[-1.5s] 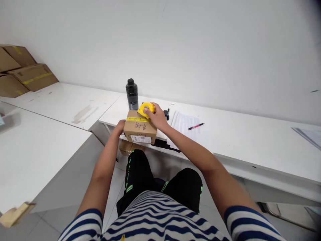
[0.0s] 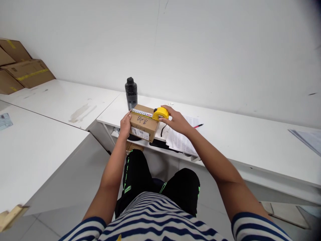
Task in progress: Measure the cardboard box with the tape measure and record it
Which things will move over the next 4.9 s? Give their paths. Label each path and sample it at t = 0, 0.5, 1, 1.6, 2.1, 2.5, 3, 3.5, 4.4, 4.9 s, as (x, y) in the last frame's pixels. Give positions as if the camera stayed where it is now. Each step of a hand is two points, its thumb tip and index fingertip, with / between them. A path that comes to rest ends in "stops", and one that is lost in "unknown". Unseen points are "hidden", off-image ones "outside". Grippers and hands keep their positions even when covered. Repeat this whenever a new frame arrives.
yellow tape measure: (161, 114) (136, 107) (141, 107) (147, 108) (147, 109) (149, 106) (150, 105) (149, 105) stops
red and black pen: (197, 127) (197, 127) (196, 124) (215, 132) (213, 129) (214, 129) (215, 130) (215, 129) (216, 131) (203, 129)
right hand: (159, 118)/(158, 106) (135, 111)/(136, 98) (203, 123)/(199, 118) (206, 124)/(203, 128) (201, 126)/(203, 132) (203, 126)/(205, 132) (204, 126)/(207, 133) (205, 127)/(209, 133) (205, 127)/(206, 133) (202, 130)/(203, 123)

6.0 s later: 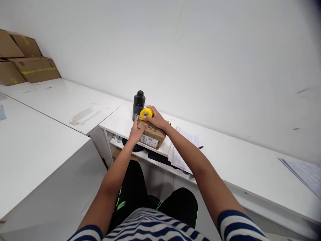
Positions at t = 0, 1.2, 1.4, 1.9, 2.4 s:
yellow tape measure: (146, 114) (152, 117) (143, 114) (154, 115) (150, 119)
left hand: (146, 124)/(139, 116) (145, 123)/(143, 118) (145, 124)/(141, 118) (144, 121)/(137, 115) (149, 124)/(149, 120)
right hand: (144, 117)/(147, 108) (153, 120)/(154, 114) (143, 115)/(145, 111) (152, 115)/(155, 108) (150, 120)/(147, 112)

